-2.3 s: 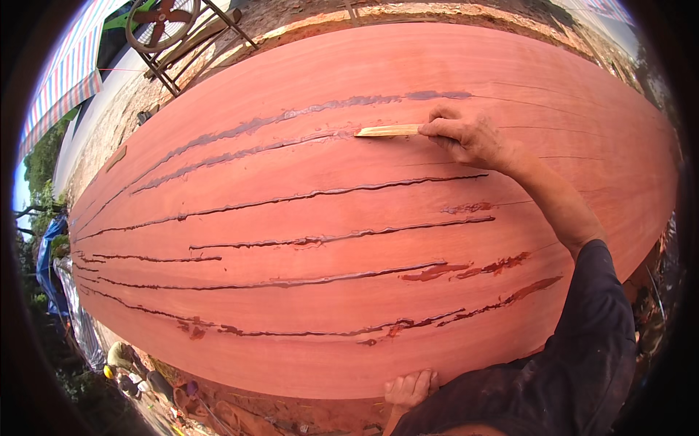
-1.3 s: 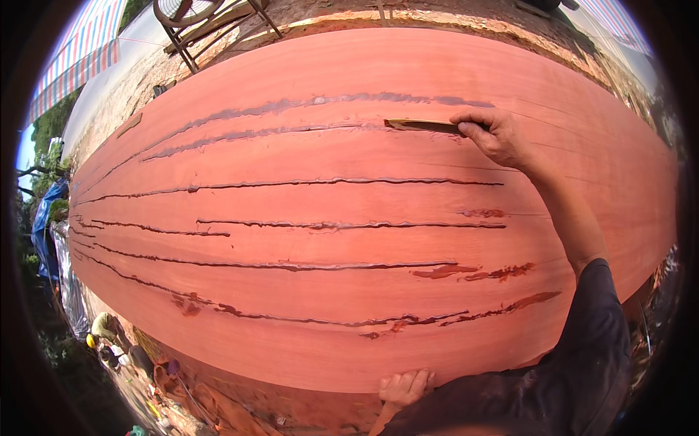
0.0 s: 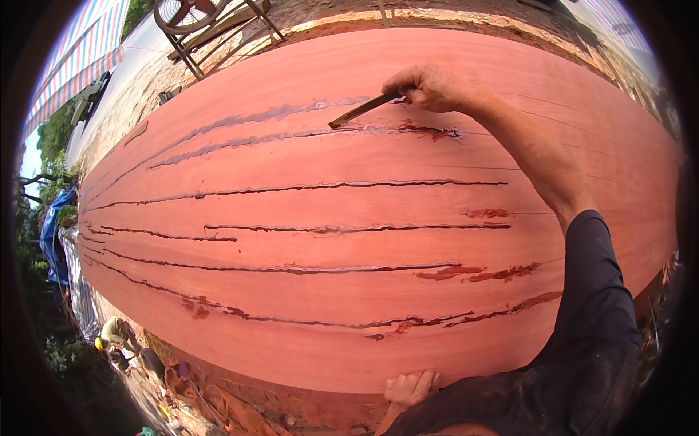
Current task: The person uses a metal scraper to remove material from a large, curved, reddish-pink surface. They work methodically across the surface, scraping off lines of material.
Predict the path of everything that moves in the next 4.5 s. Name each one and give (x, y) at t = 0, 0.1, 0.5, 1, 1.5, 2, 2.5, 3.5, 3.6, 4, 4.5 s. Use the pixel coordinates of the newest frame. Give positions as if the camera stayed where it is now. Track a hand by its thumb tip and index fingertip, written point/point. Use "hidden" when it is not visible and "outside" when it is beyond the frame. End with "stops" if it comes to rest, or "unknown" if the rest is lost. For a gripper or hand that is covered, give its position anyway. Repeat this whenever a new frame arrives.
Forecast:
flat bamboo scraper stick: (368, 106) (371, 106) (381, 108) (392, 117) (396, 130) (410, 130) (411, 123) (384, 119) (384, 119) (392, 132) (412, 132)
right hand: (401, 90)/(386, 92) (406, 90)/(391, 93) (416, 93)/(401, 94) (432, 112)/(414, 108) (444, 138)/(423, 136) (453, 138)/(439, 133) (455, 126)/(439, 120) (421, 115)/(404, 110) (420, 116)/(404, 111) (438, 143)/(418, 138) (452, 148)/(437, 138)

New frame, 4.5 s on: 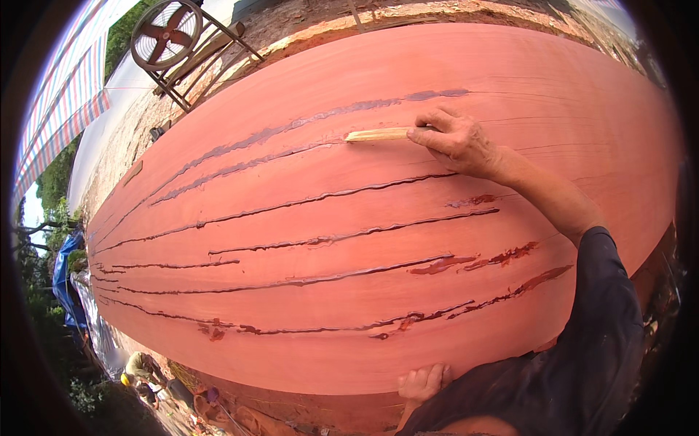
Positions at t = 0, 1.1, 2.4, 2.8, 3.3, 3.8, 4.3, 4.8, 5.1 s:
flat bamboo scraper stick: (386, 134) (455, 132) (428, 156) (452, 147) (462, 145) (460, 150) (484, 147) (489, 130) (495, 121)
left hand: (445, 365)/(440, 365) (440, 365)/(436, 367) (437, 364)/(430, 366) (438, 364)/(432, 367) (437, 364)/(432, 365) (436, 363)/(431, 365) (439, 362)/(433, 365) (452, 351)/(445, 355) (467, 361)/(447, 354)
right hand: (428, 143)/(411, 136) (489, 142)/(475, 132) (461, 185)/(446, 163) (483, 175)/(470, 154) (490, 165)/(479, 146) (487, 165)/(472, 154) (512, 159)/(494, 149) (519, 148)/(504, 129) (526, 139)/(516, 122)

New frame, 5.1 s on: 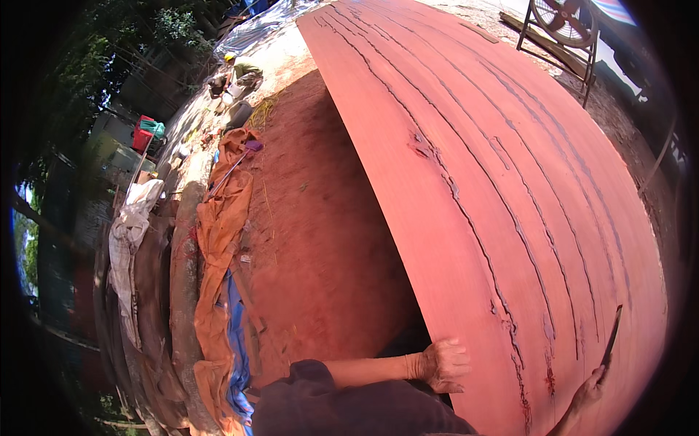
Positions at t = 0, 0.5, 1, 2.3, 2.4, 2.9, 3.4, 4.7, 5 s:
flat bamboo scraper stick: (612, 341) (605, 389) outside outside outside outside outside hidden outside
left hand: (462, 389)/(461, 370) (381, 427)/(452, 406) (359, 305)/(435, 299) outside outside outside outside outside outside
right hand: (603, 369)/(612, 357) (589, 413)/(600, 401) outside outside outside outside unknown

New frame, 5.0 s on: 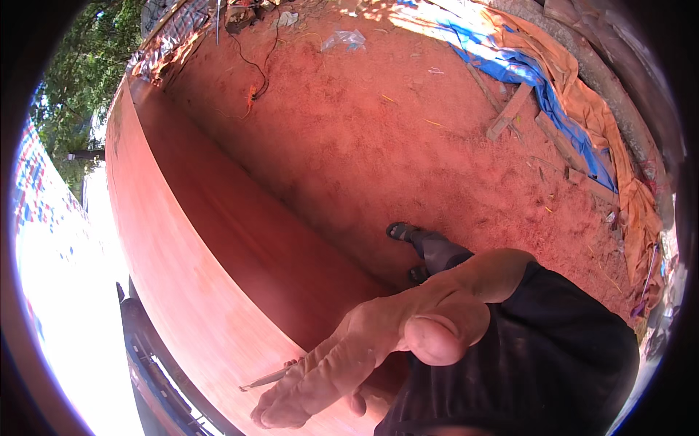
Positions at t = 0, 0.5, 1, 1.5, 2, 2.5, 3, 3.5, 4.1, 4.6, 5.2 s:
flat bamboo scraper stick: (274, 377) (279, 374) (282, 371) (285, 369) (270, 378) (238, 316) (217, 299) (240, 333) (214, 286) (284, 332) (293, 343)
left hand: (283, 315)/(284, 302) (280, 323)/(280, 311) (273, 334)/(273, 323) (295, 365)/(292, 356) (291, 365)/(288, 356) (265, 313)/(261, 313) (232, 310)/(226, 324) (282, 330)/(250, 374) (438, 421)/(396, 428) unknown
right hand: (457, 352)/(275, 407) (548, 339)/(337, 427) outside outside (269, 413)/(265, 400) (254, 312)/(257, 316) (229, 294)/(231, 299) (242, 323)/(246, 335) (225, 283)/(227, 285) (281, 316)/(282, 316) (291, 329)/(293, 330)

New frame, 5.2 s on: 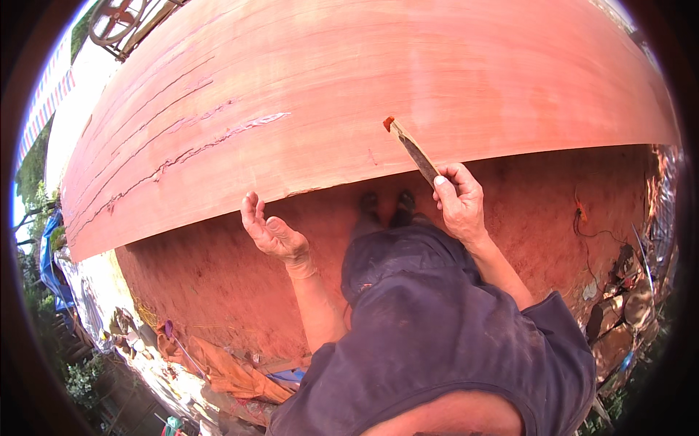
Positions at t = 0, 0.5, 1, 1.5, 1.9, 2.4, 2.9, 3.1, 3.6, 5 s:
flat bamboo scraper stick: (418, 157) (481, 131) (487, 99) (498, 88) (491, 89) (488, 96) (497, 96) (503, 96) (516, 102) (513, 104)
left hand: (266, 218)/(244, 197) (195, 260)/(196, 214) (266, 220)/(289, 221) (347, 258)/(358, 257) (370, 290)/(374, 287) (357, 262)/(361, 255) (363, 259)/(365, 249) (359, 263)/(358, 251) (364, 258)/(358, 248) (323, 282)/(320, 273)
right hand: (437, 178)/(432, 173) (487, 142)/(470, 138) (475, 117)/(477, 119) (488, 101)/(489, 104) (484, 104)/(485, 110) (481, 109)/(483, 115) (491, 111)/(492, 114) (494, 111)/(494, 114) (502, 117)/(503, 115) (499, 117)/(499, 116)

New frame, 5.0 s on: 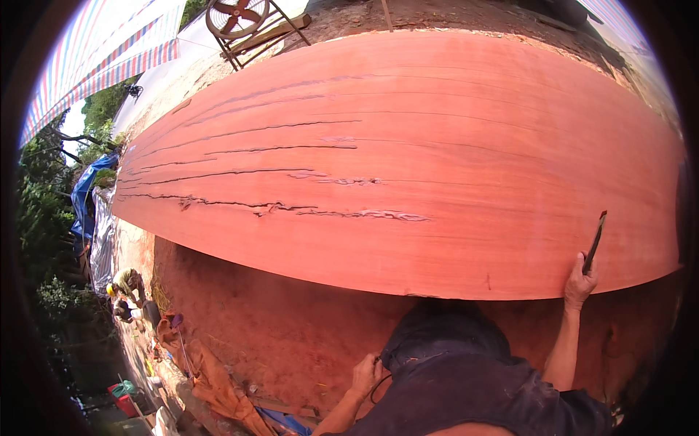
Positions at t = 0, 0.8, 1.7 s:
left hand: (380, 363)/(381, 354) (389, 348)/(386, 355) (394, 352)/(391, 355)

